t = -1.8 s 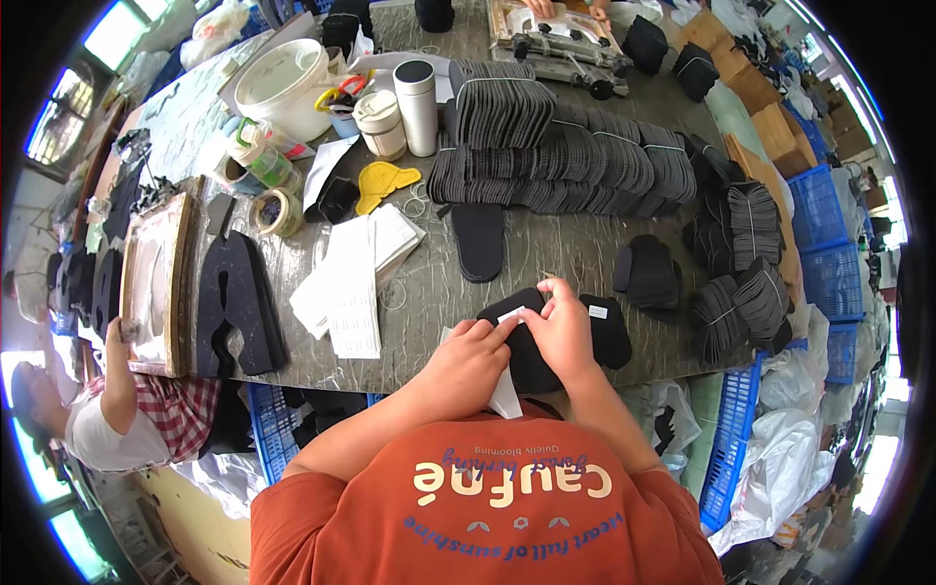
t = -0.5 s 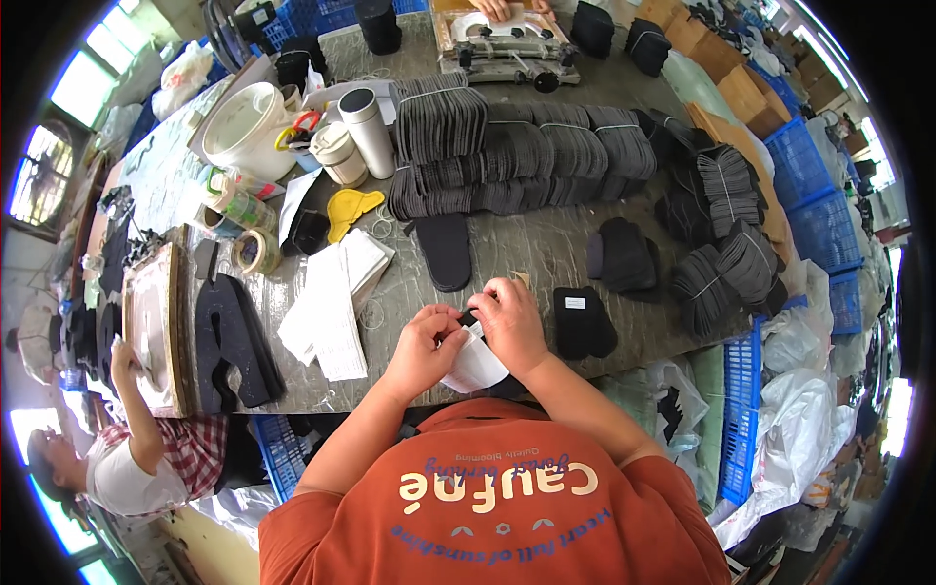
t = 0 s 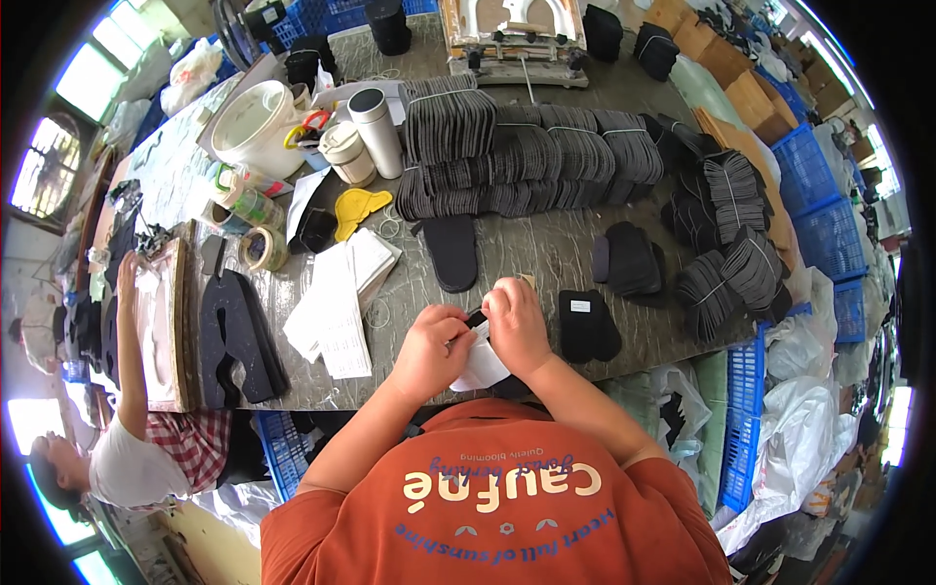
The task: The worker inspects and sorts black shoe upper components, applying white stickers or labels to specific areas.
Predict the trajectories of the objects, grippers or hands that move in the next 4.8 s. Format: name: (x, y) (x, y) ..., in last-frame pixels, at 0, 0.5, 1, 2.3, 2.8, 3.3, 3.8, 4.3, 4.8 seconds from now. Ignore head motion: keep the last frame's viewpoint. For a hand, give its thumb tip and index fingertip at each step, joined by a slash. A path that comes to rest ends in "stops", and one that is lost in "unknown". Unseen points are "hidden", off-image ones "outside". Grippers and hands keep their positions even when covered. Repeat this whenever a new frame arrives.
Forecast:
white label backing sheet: (481, 364) (465, 365) (473, 369) (473, 381) (460, 390) (458, 395) (463, 371) (464, 370) (459, 363)
black shoe tongue piece: (497, 348) (494, 356) (499, 358) (497, 363) (603, 313) (584, 327) stops
small white label: (481, 326) (475, 333) (481, 336) (478, 339) (517, 327) (553, 316) (584, 306) stops
left hand: (467, 337)/(463, 334) (448, 338)/(449, 339) (466, 354)/(462, 350) (470, 363)/(468, 359) (459, 374)/(454, 369) (457, 379)/(446, 376) (450, 372)/(448, 357) (456, 366)/(461, 342) (445, 370)/(456, 355)
right hand: (486, 311)/(488, 307) (473, 320)/(475, 313) (481, 326)/(483, 317) (479, 334)/(475, 331) (610, 259)/(608, 259) (573, 294)/(571, 285) (478, 339)/(477, 333) (505, 295)/(501, 295) (454, 354)/(455, 343)

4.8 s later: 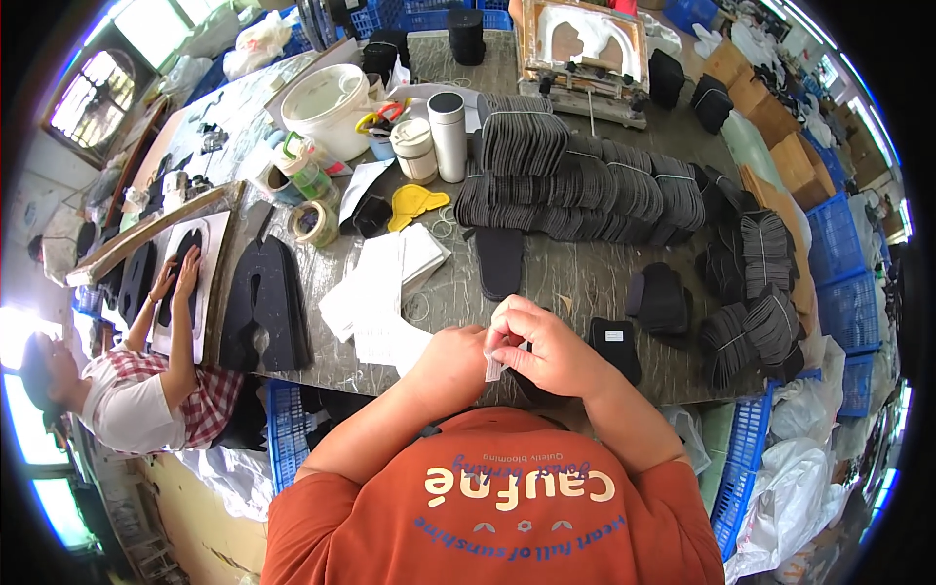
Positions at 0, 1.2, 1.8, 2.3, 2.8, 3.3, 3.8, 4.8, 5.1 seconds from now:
white label backing sheet: (493, 366) (509, 393) (512, 394) (517, 382) (502, 383) (503, 382) (497, 377) (498, 387) (524, 346)
black shoe tongue piece: (538, 389) (538, 389) (538, 389) (542, 360) (601, 345) (624, 359) (623, 362) (631, 356) (631, 356)
small white label: hidden (526, 342) (529, 341) (543, 340) (608, 330) (634, 341) stops
left hand: (479, 370)/(492, 358) (494, 391)/(493, 384) (496, 390)/(497, 383) (500, 375)/(497, 370) (487, 372)/(485, 370) (484, 373)/(483, 369) (476, 366)/(472, 364) (507, 361)/(502, 358) (514, 339)/(521, 304)
right hand: (497, 353)/(499, 343) (534, 341)/(537, 343) (536, 340)/(553, 322) (564, 324)/(571, 323) (624, 316)/(631, 316) (651, 333)/(661, 328) (590, 377)/(593, 380) (563, 355)/(581, 310) (550, 326)/(552, 294)

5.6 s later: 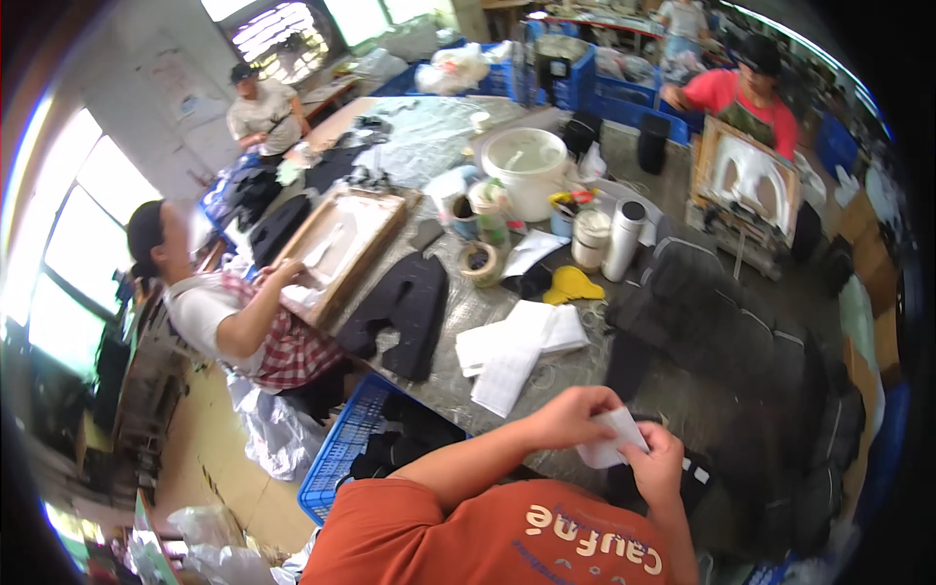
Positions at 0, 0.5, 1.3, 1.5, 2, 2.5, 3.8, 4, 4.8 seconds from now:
white label backing sheet: (613, 437) (585, 436) (587, 456) (580, 470) (582, 479) (586, 479) (583, 478) (595, 463) (582, 463)
black shoe tongue piece: (636, 441) (636, 441) (636, 441) (636, 441) (636, 441) (636, 441) (641, 447) (630, 443) (681, 468)
small white label: hidden hidden (648, 434) (633, 440) (621, 441) (622, 440) (642, 433) (631, 437) (690, 460)
left hand: (609, 434)/(616, 412) (585, 418)/(579, 418) (584, 448)/(582, 444) (576, 464)/(579, 454) (575, 475)/(582, 464) (582, 476)/(584, 466) (579, 472)/(576, 466) (588, 448)/(586, 443) (587, 449)/(585, 449)
right hand: (623, 449)/(624, 436) (612, 442)/(614, 440) (653, 439)/(656, 440) (640, 443)/(641, 445) (629, 443)/(631, 445) (629, 443)/(643, 438) (661, 432)/(666, 439) (641, 436)/(647, 437) (692, 453)/(700, 451)

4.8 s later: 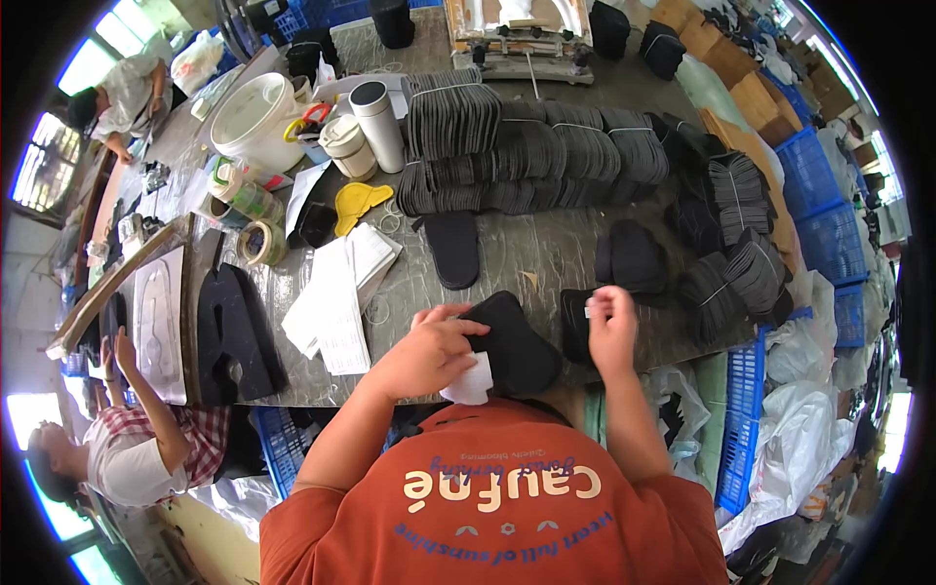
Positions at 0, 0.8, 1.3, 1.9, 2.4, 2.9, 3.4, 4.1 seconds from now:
white label backing sheet: (469, 379) (479, 392) (484, 389) (484, 390) (477, 390) (460, 365) (494, 389) (499, 388)
black shoe tongue piece: (510, 342) (510, 342) (510, 342) (506, 345) (593, 321) stops
small white label: hidden (496, 333) (495, 332) (493, 330) (593, 298) stops
small white label: hidden hidden hidden hidden hidden (486, 339) (509, 320) (505, 334)
left hand: (465, 362)/(463, 363) (478, 394)/(469, 383) (481, 390)/(474, 380) (482, 389)/(472, 381) (473, 381)/(472, 372) (447, 347)/(437, 353) (484, 399)/(493, 375) (490, 398)/(496, 369)
right hand: (589, 300)/(597, 293) (503, 323)/(505, 325) (502, 324)/(506, 321) (508, 314)/(521, 303) (605, 285)/(615, 282) (500, 340)/(504, 340) (521, 307)/(521, 304) (511, 325)/(516, 325)

